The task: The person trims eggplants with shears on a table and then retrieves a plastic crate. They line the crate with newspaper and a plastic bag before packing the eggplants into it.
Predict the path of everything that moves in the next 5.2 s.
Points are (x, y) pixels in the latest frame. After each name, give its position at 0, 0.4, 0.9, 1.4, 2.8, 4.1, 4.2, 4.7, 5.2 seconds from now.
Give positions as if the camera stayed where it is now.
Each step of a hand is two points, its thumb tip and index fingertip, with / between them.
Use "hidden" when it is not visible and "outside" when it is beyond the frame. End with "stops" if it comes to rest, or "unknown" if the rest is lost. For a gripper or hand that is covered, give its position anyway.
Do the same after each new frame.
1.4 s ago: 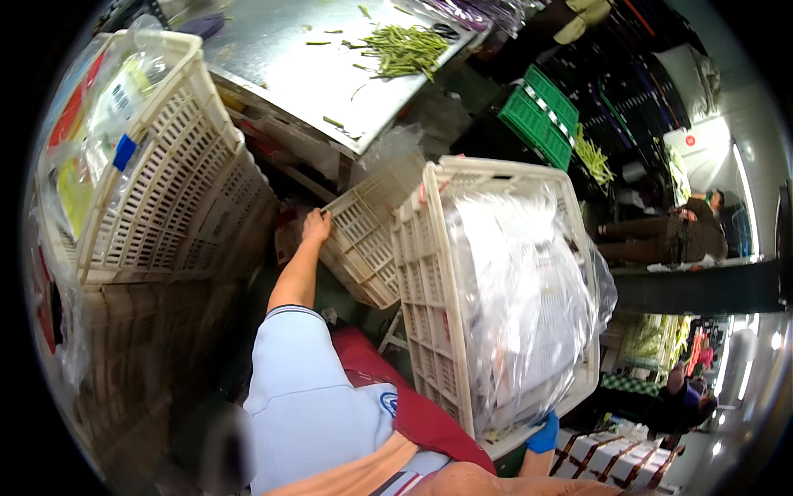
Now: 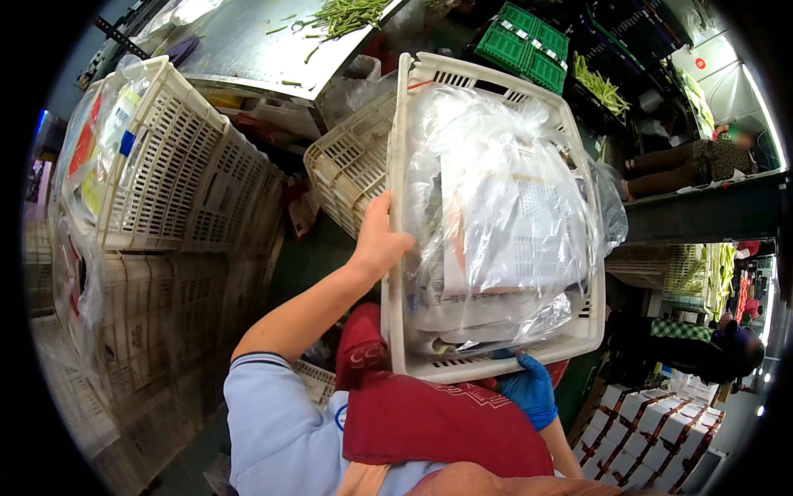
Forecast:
white lined crate of eggplants: (496, 217) (480, 226) (485, 228) (391, 156) (355, 182) stops
clear plastic liner bag: (502, 213) (502, 213) (502, 213) (502, 213) (404, 153) (385, 128) (389, 122) (385, 141) (366, 184)
left hand: (404, 238)/(399, 193) (399, 268)/(397, 230) (396, 254)/(397, 219) (300, 133)/(311, 117) (375, 137)/(362, 122) (471, 141)/(464, 157) (468, 155)/(458, 167) (307, 419)/(306, 410) (362, 276)/(335, 271)
right hand: (523, 357)/(512, 348) (591, 270)/(584, 269) (581, 300)/(582, 288) (487, 231)/(486, 222) (520, 353)/(517, 352) (470, 142)/(433, 129) (469, 131)/(436, 128) (438, 60)/(422, 64) (377, 153)/(359, 162)

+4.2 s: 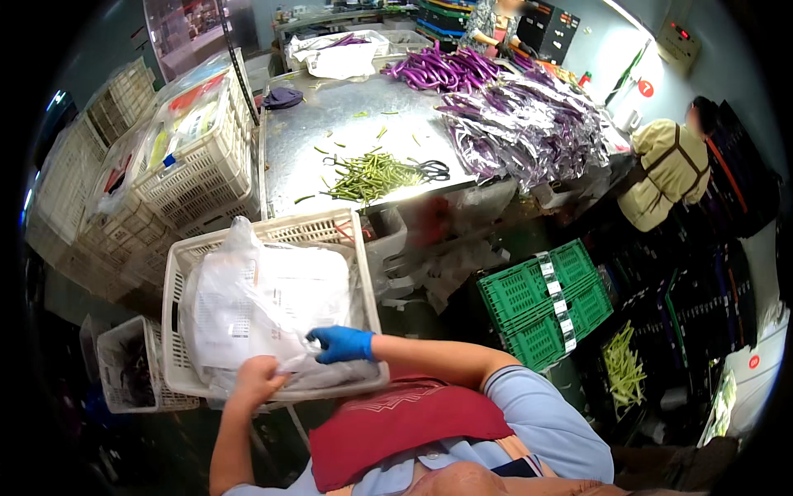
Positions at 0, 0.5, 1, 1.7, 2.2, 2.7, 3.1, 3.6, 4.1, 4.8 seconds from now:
clear plastic liner bag: (270, 308) (245, 318) (233, 326) (214, 316) (239, 322) (248, 320) (260, 307) (274, 313) (278, 317) (266, 315)
red and white printed paper sheet: (270, 304) (270, 304) (270, 304) (270, 304) (270, 304) (270, 304) (270, 304) (270, 304) (270, 304) (249, 312)
left hand: (285, 373)/(274, 373) (121, 366)/(126, 365) (188, 360)/(181, 345) (153, 345)/(149, 338) (184, 358)/(194, 357) (180, 405)/(176, 399) (255, 351)/(238, 326) (377, 375)/(365, 372) (401, 436)/(398, 436) (277, 339)/(267, 339)
right hand: (320, 359)/(307, 337) (340, 290)/(328, 284) (231, 320)/(220, 315) (179, 230)/(188, 229) (221, 225)/(224, 224) (250, 323)/(245, 314) (341, 256)/(344, 233) (385, 276)/(367, 273) (395, 324)/(384, 328) (312, 316)/(254, 307)

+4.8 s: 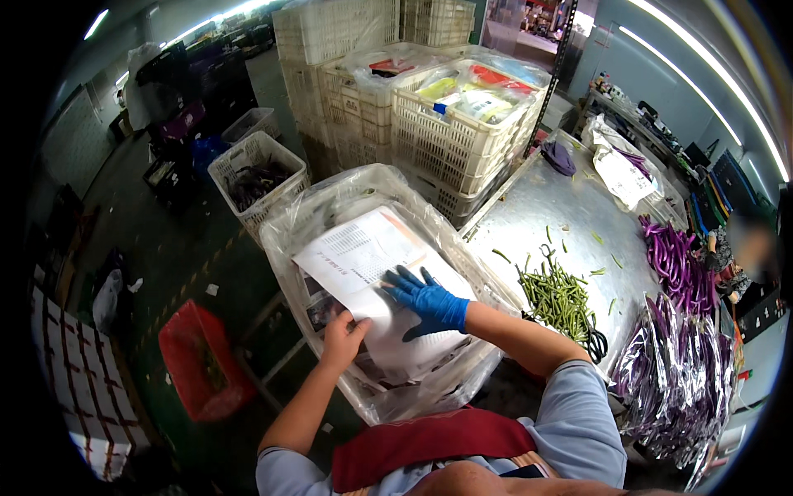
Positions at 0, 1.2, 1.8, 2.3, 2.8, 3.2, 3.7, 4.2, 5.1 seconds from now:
red and white printed paper sheet: (378, 285) (474, 110) stops
newspaper sheet with green photo: (390, 366) (394, 289) (410, 269) (427, 243) (432, 272) (457, 236) (472, 231) (465, 234) (456, 237)
newspaper sheet with red photos: hidden hidden (456, 239) (456, 239) (456, 239) (456, 239) (456, 239) (432, 253) (262, 331)
left hand: (369, 320)/(364, 310) (367, 315)/(327, 309) (392, 309)/(396, 309) (489, 299)/(455, 268) (430, 333)/(425, 330) (504, 286)/(479, 259) (520, 310)/(508, 293) (453, 308)/(448, 299) (230, 393)/(230, 395)
right hand: (409, 337)/(384, 283) (422, 194)/(413, 195) (471, 220)/(466, 219) (450, 215)/(443, 220) (424, 271)/(417, 274) (497, 214)/(486, 217) (452, 263)/(440, 242) (449, 265)/(437, 244) (454, 260)/(443, 241)

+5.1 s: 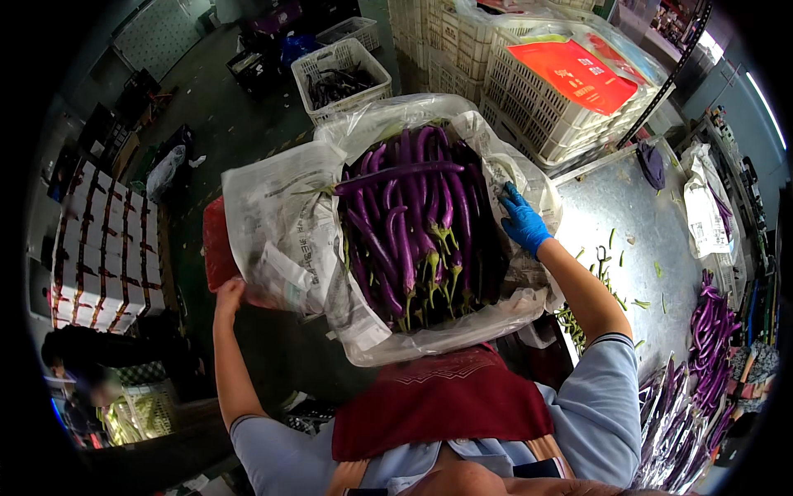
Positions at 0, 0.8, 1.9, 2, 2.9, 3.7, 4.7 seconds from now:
newspaper sheet with green photo: (514, 198) (531, 214) stops
newspaper sheet with red photos: (285, 229) (335, 203) stops
bunch of long purple eggplants: (384, 229) (388, 199) (358, 234) (357, 205) (402, 199) (369, 221) (384, 211)
slender purple eggplant: hidden hidden hidden hidden hidden (460, 216) (487, 216)
left hand: (242, 279)/(242, 282) (387, 182)/(379, 175) (371, 273)/(363, 252) (369, 248)/(361, 226) (392, 205)/(396, 202) (374, 235)/(370, 226) (392, 245)/(393, 238)
right hand: (505, 221)/(500, 198) (470, 282)/(465, 267) (379, 291)/(387, 259) (382, 271)/(393, 232) (430, 241)/(433, 216) (445, 226)/(459, 227) (468, 279)/(468, 253)

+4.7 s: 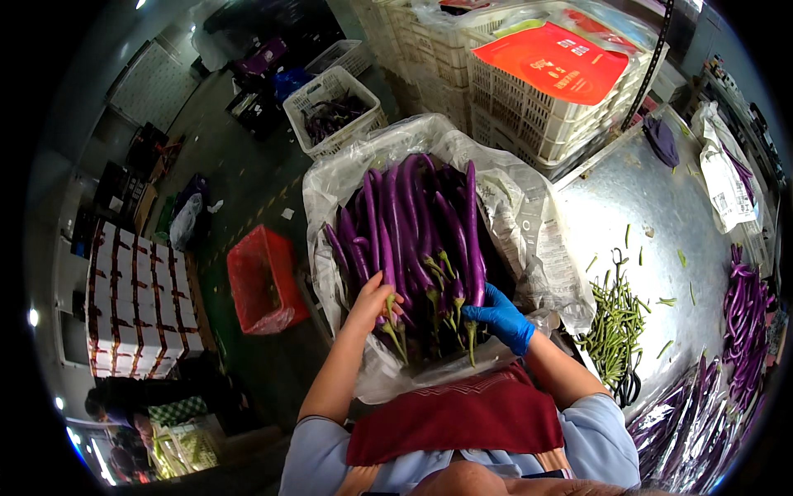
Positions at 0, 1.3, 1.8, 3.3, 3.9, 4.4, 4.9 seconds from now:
bunch of long purple eggplants: (374, 254) (409, 224) (409, 224) (409, 224) (347, 271) (274, 255) (331, 287)
slender purple eggplant: (475, 248) (598, 188) stops
long curved purple eggplant: hidden (469, 198) (485, 215) (597, 166) (590, 178) stops
left hand: (391, 284)/(393, 275) (450, 183)/(453, 180) (462, 178)/(443, 150) (398, 282)/(357, 274) (378, 285)/(371, 272) (328, 259)/(333, 246) (387, 303)/(381, 289)
right hand: (465, 312)/(466, 283) (502, 258)/(495, 238) (505, 307)/(487, 293) (590, 195)/(600, 174) (411, 252)/(407, 232) (380, 320)/(375, 289) (426, 317)/(427, 291)

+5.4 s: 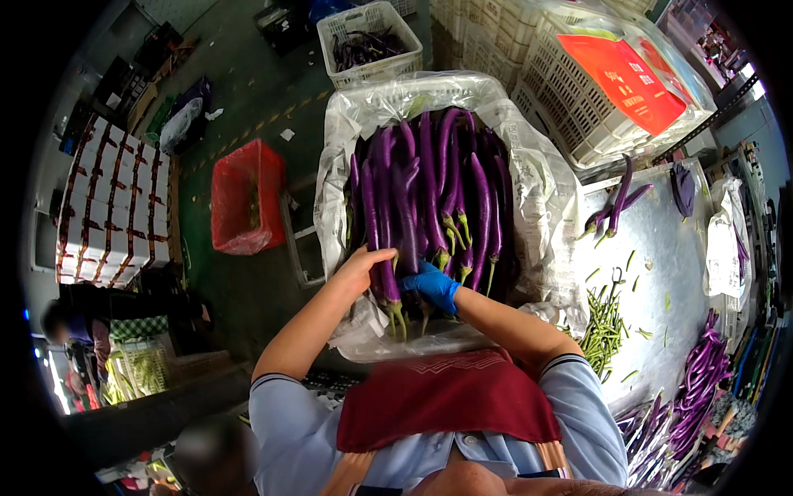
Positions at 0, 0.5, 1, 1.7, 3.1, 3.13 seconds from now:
bunch of long purple eggplants: (387, 223) (330, 177) (380, 182) (377, 188) (383, 193) (382, 194)
left hand: (392, 252)/(393, 237) (318, 168)/(338, 157) (379, 189)/(381, 183) (388, 212)/(386, 202) (379, 202)/(410, 198) (379, 201)/(410, 199)
right hand: (399, 282)/(396, 264) (430, 276)/(426, 268) (459, 258)/(450, 240) (413, 219)/(414, 202) (395, 243)/(390, 208) (396, 241)/(390, 210)

